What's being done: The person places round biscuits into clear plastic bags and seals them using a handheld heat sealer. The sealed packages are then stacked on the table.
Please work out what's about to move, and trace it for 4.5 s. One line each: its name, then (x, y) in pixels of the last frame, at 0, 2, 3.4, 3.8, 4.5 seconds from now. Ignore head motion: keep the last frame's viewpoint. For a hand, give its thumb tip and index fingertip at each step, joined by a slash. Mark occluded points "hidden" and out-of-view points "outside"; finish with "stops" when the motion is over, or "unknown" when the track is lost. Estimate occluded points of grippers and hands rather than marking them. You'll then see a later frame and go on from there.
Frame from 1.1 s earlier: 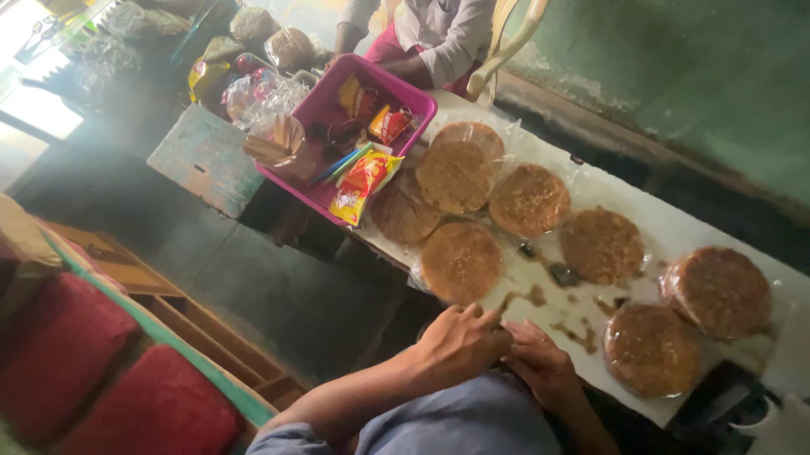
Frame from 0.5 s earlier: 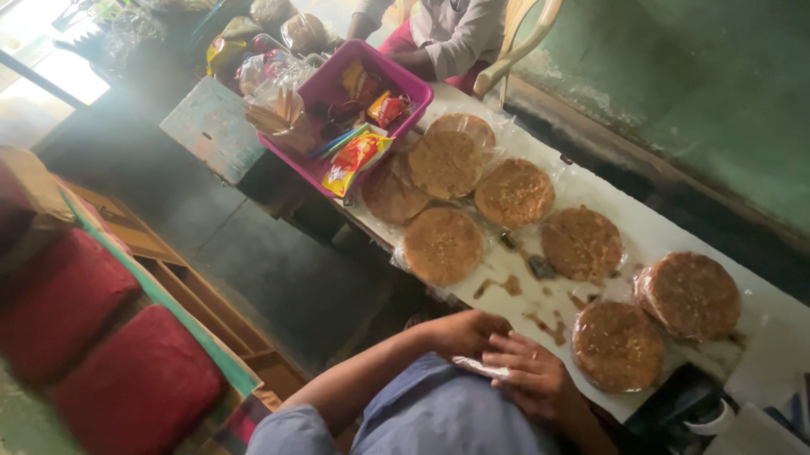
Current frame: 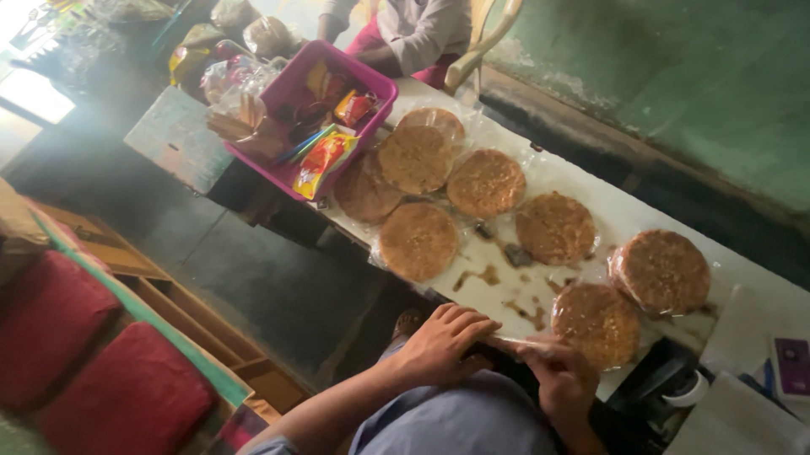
round biscuit in clear plastic bag: (506, 346) (558, 363) hidden outside (587, 370)
left hand: (487, 362)/(497, 323) (545, 374)/(577, 341) outside/(662, 444) (653, 451)/(675, 391) (587, 373)/(593, 306)
right hand: (526, 348)/(539, 350) (532, 370)/(557, 358) outside outside (592, 377)/(595, 369)

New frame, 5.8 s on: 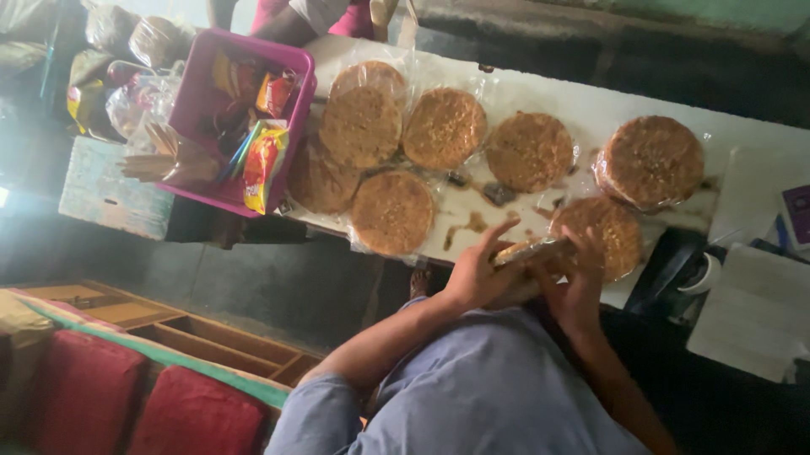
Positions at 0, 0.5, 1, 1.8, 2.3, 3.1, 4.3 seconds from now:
round biscuit in clear plastic bag: (529, 263) (537, 275) (525, 270) (613, 249) (605, 246) stops
round biscuit in clear plastic bag: (529, 152) (529, 152) (529, 152) (529, 152) (529, 152) (482, 208) (501, 282)
left hand: (520, 265)/(516, 215) (522, 288)/(531, 231) (537, 297)/(583, 285) (507, 211)/(496, 231) (527, 216)/(508, 223) (483, 196)/(468, 209) (472, 272)/(482, 261)
right hand: (532, 263)/(551, 243) (524, 282)/(575, 227) (542, 306)/(535, 294) (566, 296)/(593, 259) (561, 292)/(588, 257) (546, 272)/(583, 245) (594, 238)/(589, 232)

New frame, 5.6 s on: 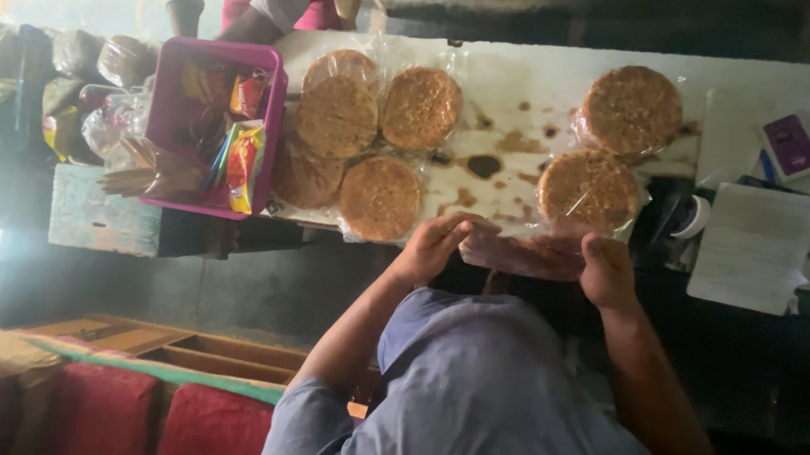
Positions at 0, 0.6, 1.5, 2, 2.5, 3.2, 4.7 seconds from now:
round biscuit in clear plastic bag: (525, 254) (522, 263) (493, 254) (478, 267) (478, 252) (503, 248) (551, 213)
left hand: (467, 230)/(483, 230) (492, 246)/(494, 241) (495, 263)/(494, 251) (481, 265)/(473, 248) (469, 237)/(471, 222) (486, 269)/(497, 256) (544, 239)/(546, 200)
right hand: (590, 237)/(556, 234) (570, 246)/(536, 251) (496, 261)/(494, 224) (492, 274)/(485, 258) (497, 252)/(498, 242) (517, 247)/(531, 236) (531, 225)/(543, 200)

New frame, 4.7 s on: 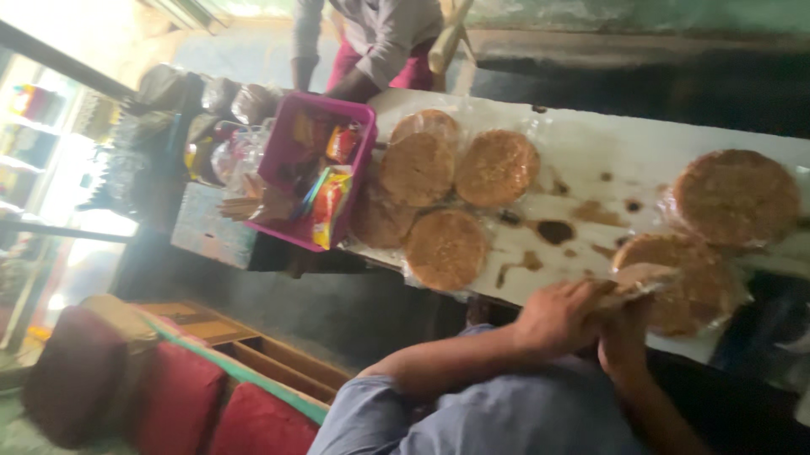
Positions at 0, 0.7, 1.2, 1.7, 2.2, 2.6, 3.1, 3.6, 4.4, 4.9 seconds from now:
round biscuit in clear plastic bag: (620, 293) (610, 356) (590, 365) (585, 361) (584, 364) (558, 311) (565, 301) (576, 305) (572, 297) (564, 298)
left hand: (606, 322)/(614, 281) (589, 366)/(631, 367) (579, 361)/(611, 358) (573, 361)/(601, 350) (572, 363)/(601, 362) (531, 292)/(534, 259) (540, 286)/(541, 252) (572, 307)/(560, 267) (568, 313)/(559, 270) (543, 312)/(540, 264)
right hand: (596, 300)/(613, 276) (653, 365)/(684, 340) (742, 373)/(751, 347) (746, 366)/(733, 368) (751, 362)/(741, 367) (752, 404)/(753, 405) (712, 382)/(714, 379) (588, 313)/(594, 297) (573, 301)/(578, 296) (568, 310)/(605, 315)

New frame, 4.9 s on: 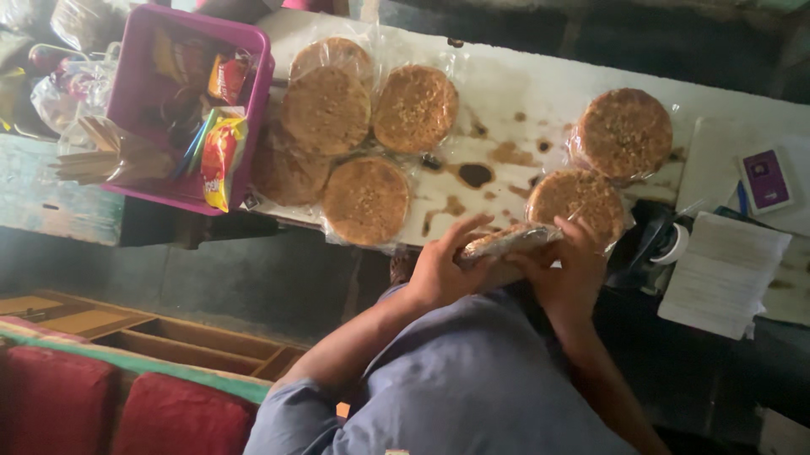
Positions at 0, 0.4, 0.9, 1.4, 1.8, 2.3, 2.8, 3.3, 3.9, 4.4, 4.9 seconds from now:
round biscuit in clear plastic bag: (509, 248) (500, 250) (495, 284) (557, 207) (590, 211) (606, 222) (601, 223) (618, 224) (611, 216) (611, 216) (616, 212)
round biscuit in clear plastic bag: (366, 200) (366, 200) (366, 200) (366, 200) (366, 200) (383, 204) (378, 206) (385, 207) (380, 197) (382, 189) (389, 201)
left hand: (489, 263)/(484, 216) (488, 263)/(482, 216) (477, 293)/(508, 246) (377, 223)/(367, 204) (358, 233)/(337, 221) (361, 226)/(348, 221) (361, 224)/(360, 217) (370, 224)/(366, 216) (372, 216)/(368, 206) (376, 215)/(370, 206) (377, 223)/(375, 214)
right hand: (509, 257)/(543, 257) (501, 254)/(562, 218) (497, 280)/(503, 271) (570, 247)/(566, 239) (551, 252)/(572, 238) (537, 216)/(543, 192) (545, 229)/(574, 189) (548, 235)/(550, 208) (569, 184)/(583, 172) (618, 144)/(648, 129) (566, 250)/(594, 223)

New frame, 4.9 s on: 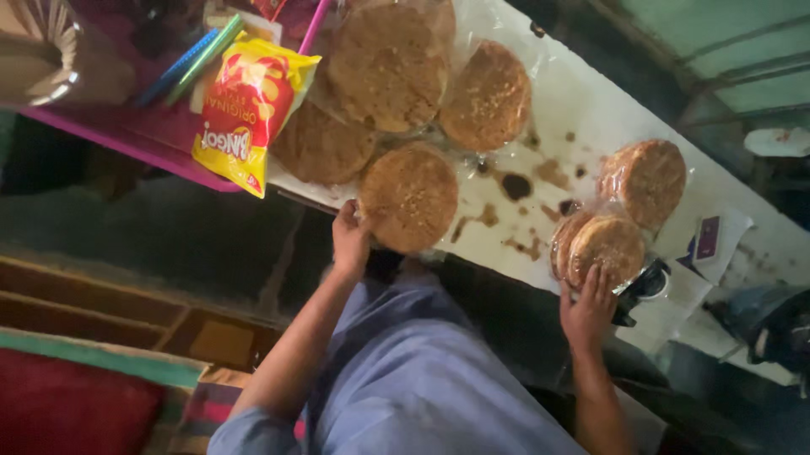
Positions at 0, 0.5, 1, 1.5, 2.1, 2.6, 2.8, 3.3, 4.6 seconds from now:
round biscuit in clear plastic bag: (606, 253) (633, 255) (618, 147) (593, 153) (640, 173) stops
round biscuit in clear plastic bag: (409, 197) (517, 227) (511, 220) (577, 261) (606, 344) (583, 374) (589, 393) (612, 421) outside
left hand: (378, 215)/(372, 202) (376, 213)/(380, 211) (375, 214)/(369, 209) (410, 231)/(404, 202) (465, 289)/(473, 272) (449, 303)/(460, 282) (446, 288)/(460, 277) (443, 290)/(427, 288) (503, 362)/(505, 345)
right hand: (562, 281)/(597, 263) (638, 282)/(651, 266) (609, 177)/(619, 154) (543, 188)/(549, 180) (571, 266)/(551, 258) (562, 282)/(525, 278) (561, 291)/(520, 270) (566, 295)/(515, 286) (536, 308)/(530, 303)

